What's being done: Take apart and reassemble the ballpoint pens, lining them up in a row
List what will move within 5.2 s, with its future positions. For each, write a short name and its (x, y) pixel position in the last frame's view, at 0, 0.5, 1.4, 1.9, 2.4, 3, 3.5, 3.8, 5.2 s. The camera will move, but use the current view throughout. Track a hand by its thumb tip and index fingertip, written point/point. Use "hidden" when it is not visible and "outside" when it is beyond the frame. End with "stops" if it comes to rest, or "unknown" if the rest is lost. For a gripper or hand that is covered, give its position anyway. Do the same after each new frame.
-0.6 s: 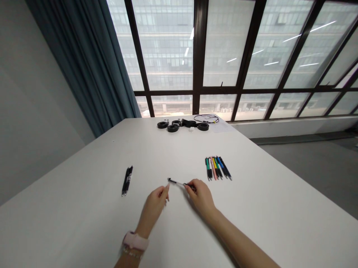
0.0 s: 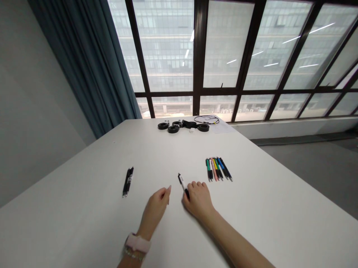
white pen with black grip: (183, 185) (181, 186) (182, 190) (182, 190) (174, 185) (170, 186) (168, 186) (164, 187) (169, 191)
left hand: (172, 187)/(166, 202) (170, 187)/(167, 201) (169, 187)/(166, 200) (169, 187)/(168, 196) (173, 188)/(174, 192) (174, 186)/(178, 186) (175, 185)/(176, 191) (171, 183)/(169, 194) (175, 187)/(177, 197)
right hand: (186, 193)/(188, 192) (185, 191)/(189, 194) (192, 187)/(194, 193) (180, 200)/(188, 200) (185, 191)/(185, 198) (183, 186)/(184, 205) (183, 187)/(184, 203) (181, 187)/(184, 202) (189, 179)/(191, 196)

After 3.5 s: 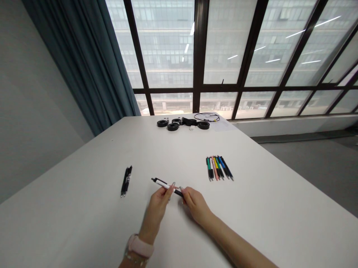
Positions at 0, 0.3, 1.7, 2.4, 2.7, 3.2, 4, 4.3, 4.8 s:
left hand: (174, 185)/(175, 191) (170, 184)/(168, 195) (175, 188)/(177, 198) (171, 185)/(168, 202) (169, 185)/(167, 202) (170, 185)/(167, 202) (172, 185)/(168, 203) (172, 184)/(170, 201) (166, 180)/(171, 187)
right hand: (183, 188)/(184, 204) (181, 188)/(184, 203) (189, 180)/(191, 197) (187, 183)/(185, 197) (186, 183)/(187, 196) (187, 181)/(183, 181) (184, 183)/(181, 189) (186, 182)/(184, 182) (181, 189)/(181, 192)

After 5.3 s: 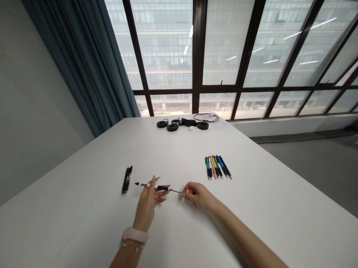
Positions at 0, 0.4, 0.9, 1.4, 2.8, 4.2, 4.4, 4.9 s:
white pen with black grip: (152, 186) (150, 184) (160, 186) (169, 191) (173, 188) stops
thin dark ink refill: (174, 191) (176, 187) (185, 184) (184, 185) (177, 186) (180, 186) stops
left hand: (155, 178)/(159, 178) (157, 182)/(157, 179) (168, 183)/(162, 179) (171, 189)/(167, 179) (175, 190)/(176, 191) (175, 191)/(177, 185) stops
right hand: (182, 195)/(183, 197) (185, 192)/(187, 193) (193, 186)/(191, 188) (191, 189)/(190, 189) (181, 193)/(183, 192) (187, 189)/(183, 186) (187, 189)/(183, 186) (193, 181)/(189, 180)

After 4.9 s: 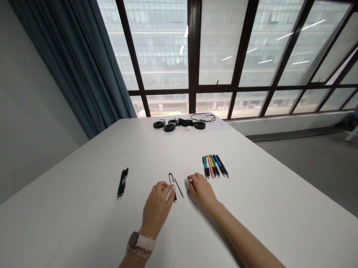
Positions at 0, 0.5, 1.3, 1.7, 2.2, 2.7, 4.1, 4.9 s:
white pen with black grip: (173, 187) (173, 187) (173, 187) (173, 187) (173, 187) (173, 187) (168, 187) (165, 187)
thin dark ink refill: (178, 187) (179, 187) (179, 187) (180, 187) (180, 187) (180, 187) (178, 180) (173, 181)
left hand: (173, 190)/(173, 186) (180, 198)/(177, 187) (178, 195)/(177, 183) (155, 183)/(155, 190) (158, 184)/(156, 193) (159, 185)/(158, 194) (171, 190)/(172, 189) (169, 191)/(168, 186)
right hand: (191, 182)/(187, 180) (186, 189)/(184, 182) (186, 187)/(184, 182) (200, 170)/(199, 179) (200, 170)/(199, 179) (199, 170)/(198, 179) (176, 195)/(175, 184) (176, 190)/(172, 182)

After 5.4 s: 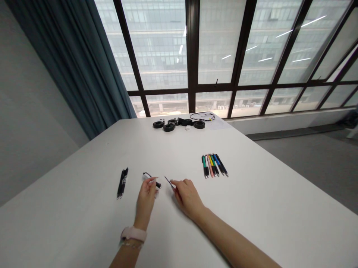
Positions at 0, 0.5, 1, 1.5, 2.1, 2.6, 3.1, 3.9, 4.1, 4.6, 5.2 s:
white pen with black grip: (152, 180) (145, 181) (146, 181) (159, 182) (163, 183) (162, 183) stops
thin dark ink refill: (169, 182) (166, 190) (167, 187) (175, 189) hidden hidden hidden (174, 185) stops
small silver pen tip cone: (189, 190) (189, 190) (189, 190) (189, 190) (189, 190) (189, 190) (189, 190) (189, 190) (187, 188) (182, 182) (181, 177)
left hand: (156, 180)/(155, 179) (151, 179)/(148, 180) (152, 180)/(149, 180) (166, 183)/(162, 183) (170, 184)/(168, 179) (167, 182)/(164, 182) (167, 183)/(165, 183) (165, 181)/(162, 182) stops
right hand: (177, 190)/(171, 183) (173, 196)/(167, 191) (174, 194)/(168, 189) (176, 189)/(173, 187) (175, 190)/(172, 187) (177, 189)/(174, 182) (176, 190)/(172, 185) (191, 175)/(190, 171) (184, 186)/(187, 180) (184, 184)/(181, 182) (185, 181)/(179, 179)

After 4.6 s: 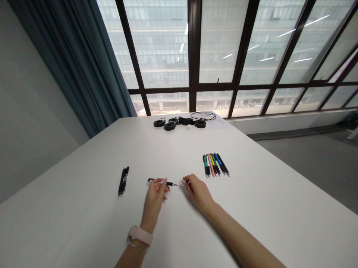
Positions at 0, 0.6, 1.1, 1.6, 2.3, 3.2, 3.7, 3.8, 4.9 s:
small silver pen tip cone: (183, 182) (183, 176) (183, 176) (186, 174) (185, 177) (179, 185) stops
right hand: (185, 183)/(182, 182) (186, 180)/(180, 178) (186, 180)/(182, 179) (189, 176)/(185, 176) (186, 178)/(189, 181) (180, 185)/(180, 184) stops

